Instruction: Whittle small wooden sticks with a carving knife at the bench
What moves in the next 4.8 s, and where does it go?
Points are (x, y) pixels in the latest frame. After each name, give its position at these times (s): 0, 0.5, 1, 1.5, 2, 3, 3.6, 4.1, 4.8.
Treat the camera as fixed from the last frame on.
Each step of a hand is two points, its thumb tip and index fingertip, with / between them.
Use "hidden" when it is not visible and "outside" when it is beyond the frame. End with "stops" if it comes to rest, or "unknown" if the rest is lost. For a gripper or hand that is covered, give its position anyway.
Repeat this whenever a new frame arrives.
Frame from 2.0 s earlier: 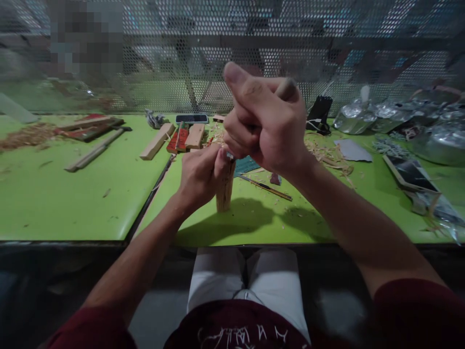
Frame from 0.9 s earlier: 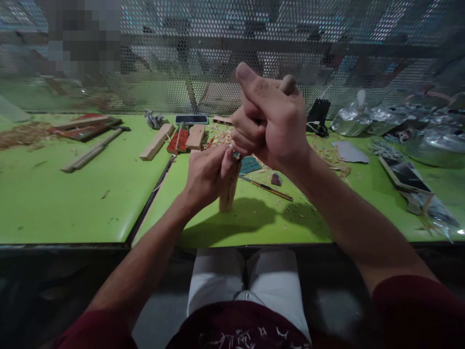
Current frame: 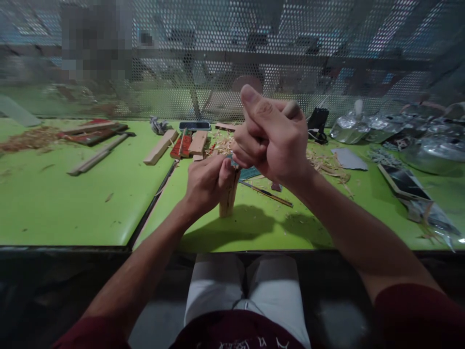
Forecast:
carving knife with grey handle: (264, 134) (268, 137) (249, 125) (256, 134) (264, 139) (237, 128) (258, 139) (258, 156) (252, 200)
left hand: (230, 161)/(222, 181) (231, 162)/(227, 180) (234, 161)/(228, 178) (235, 159)/(227, 178) (233, 162)/(229, 178) (223, 154)/(216, 175) (230, 158)/(223, 179) (237, 160)/(228, 176) (229, 159)/(227, 178)
right hand: (252, 46)/(266, 128) (269, 56)/(275, 141) (203, 48)/(248, 124) (229, 61)/(255, 128) (255, 61)/(268, 141) (194, 54)/(236, 127) (245, 67)/(262, 139) (220, 124)/(251, 170) (259, 187)/(255, 216)

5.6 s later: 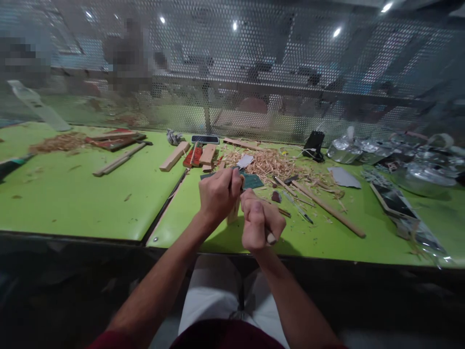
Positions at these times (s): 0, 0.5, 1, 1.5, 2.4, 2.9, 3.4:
carving knife with grey handle: (256, 211) (254, 197) (246, 220) (242, 229) (274, 204) hidden hidden
light wooden block: (233, 202) (233, 199) (232, 201) (235, 199) (248, 200) (256, 203) (257, 197)
left hand: (237, 171)/(232, 187) (241, 165)/(229, 179) (244, 174)/(230, 186) (241, 177)/(229, 188) (253, 210)/(251, 208) (263, 211)/(252, 215) (261, 203)/(251, 203)
right hand: (259, 203)/(257, 223) (249, 188)/(253, 209) (230, 220)/(246, 236) (219, 227)/(237, 248) (257, 189)/(276, 208) unknown

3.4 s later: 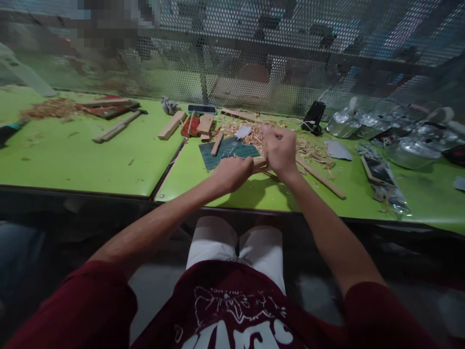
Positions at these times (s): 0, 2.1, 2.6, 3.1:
light wooden block: (254, 164) (232, 127) (241, 127) (238, 128)
left hand: (257, 169)/(248, 170) (243, 130)/(237, 133) (251, 130)/(245, 132) (243, 131)/(237, 135)

